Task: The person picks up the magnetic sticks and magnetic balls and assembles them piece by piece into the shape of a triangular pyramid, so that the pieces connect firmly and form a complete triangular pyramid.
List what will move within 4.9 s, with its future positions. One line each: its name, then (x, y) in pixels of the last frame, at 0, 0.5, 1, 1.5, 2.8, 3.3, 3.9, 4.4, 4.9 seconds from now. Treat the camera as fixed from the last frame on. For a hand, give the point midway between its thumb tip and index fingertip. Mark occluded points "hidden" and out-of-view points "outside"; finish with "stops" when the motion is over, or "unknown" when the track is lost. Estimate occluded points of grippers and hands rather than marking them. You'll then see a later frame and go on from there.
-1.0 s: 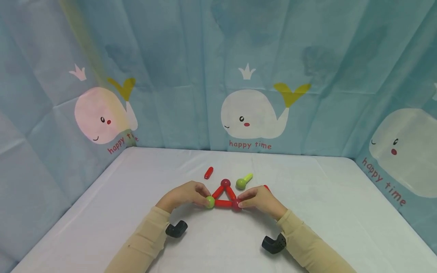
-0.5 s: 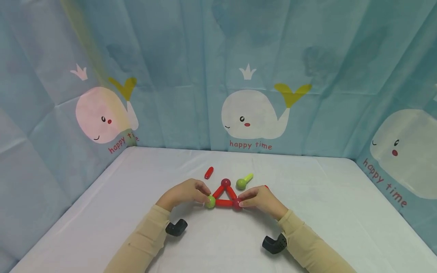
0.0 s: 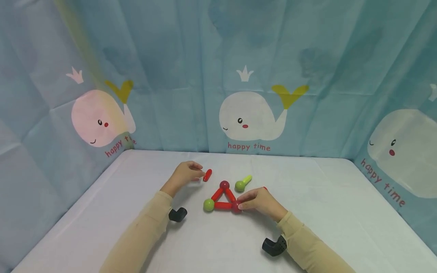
red magnetic stick: (208, 175) (208, 176) (208, 175) (206, 178) (213, 189) (215, 191) (217, 193) stops
left hand: (198, 172) (202, 172) (203, 176) (201, 180) (208, 191) (211, 193) (213, 196) (213, 196) (206, 200)

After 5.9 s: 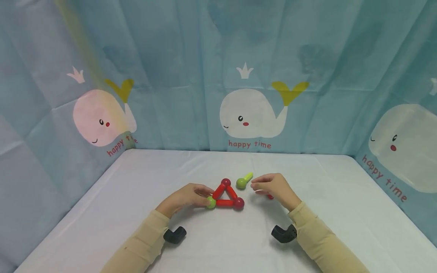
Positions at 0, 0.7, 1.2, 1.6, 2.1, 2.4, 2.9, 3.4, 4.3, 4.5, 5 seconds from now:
red magnetic stick: (270, 196) (270, 196) (268, 192) (267, 192) (264, 190) (260, 190) (250, 191) (241, 191) (233, 191) stops
right hand: (247, 186) (264, 183) (264, 190) (263, 192) (260, 191) (257, 191) (246, 191) (237, 191) (230, 190) stops

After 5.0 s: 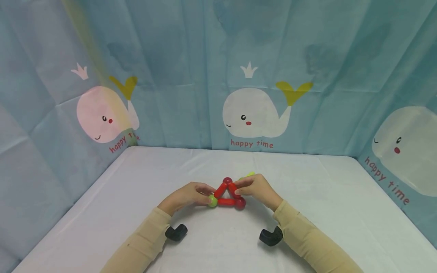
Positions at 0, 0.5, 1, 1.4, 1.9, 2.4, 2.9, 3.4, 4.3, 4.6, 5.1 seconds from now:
lime green magnetic stick: (251, 174) (251, 174) (251, 174) (251, 174) (251, 174) (251, 174) (249, 176) (249, 181) (260, 181) (264, 182) (267, 182)
green magnetic ball: (242, 179) (242, 179) (242, 179) (242, 179) (242, 179) (242, 179) (243, 183) (242, 185) (249, 179) (252, 179) (255, 177)
right hand: (229, 189) (229, 190) (230, 191) (229, 192) (235, 200) (247, 175) (242, 178) (242, 184) (251, 181) (254, 180) (257, 178)

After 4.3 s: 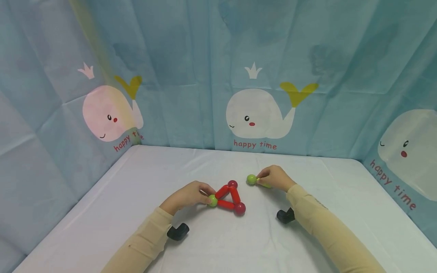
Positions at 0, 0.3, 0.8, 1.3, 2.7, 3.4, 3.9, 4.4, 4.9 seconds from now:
triangular base of red magnetic sticks and balls: (229, 198) (228, 198) (229, 198) (229, 198) (235, 196) (236, 196) (236, 197) (237, 200) (238, 193)
red magnetic stick: (222, 192) (222, 192) (222, 192) (223, 191) (230, 186) (231, 186) (234, 185) (235, 185) hidden
red magnetic stick: (235, 196) (235, 196) (235, 196) (235, 196) (238, 196) (237, 196) (236, 196) (237, 194) (234, 185)
lime green magnetic stick: (262, 182) (266, 183) (269, 183) (272, 182) (252, 180) (245, 183) (246, 186) stops
green magnetic ball: (251, 180) (254, 180) (257, 178) (261, 175) stops
left hand: (209, 200) (209, 201) (209, 200) (210, 199) (217, 189) (220, 187) (226, 185) (233, 193) (232, 185)
right hand: (254, 182) (257, 182) (260, 179) (261, 177) (245, 176) (238, 181) (238, 185) (238, 186) (237, 183)

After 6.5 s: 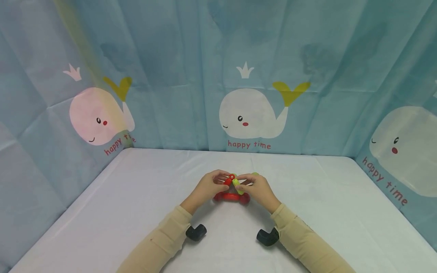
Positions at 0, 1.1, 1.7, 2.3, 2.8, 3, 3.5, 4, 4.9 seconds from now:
green magnetic ball: (255, 174) (255, 174) (255, 174) (255, 174) (255, 177) (255, 178) (256, 179) (252, 173) (241, 167)
left hand: (226, 183) (225, 183) (220, 189) (218, 193) stops
right hand: (232, 185) (232, 185) (238, 188) (255, 170) (251, 171) (251, 174) (252, 178) (248, 172) (237, 165)

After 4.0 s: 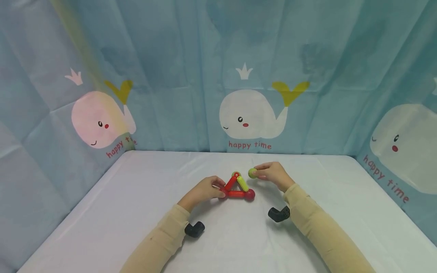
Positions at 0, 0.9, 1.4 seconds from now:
green magnetic ball: (253, 173) (242, 167) (237, 170)
right hand: (249, 172) (238, 166) (233, 169)

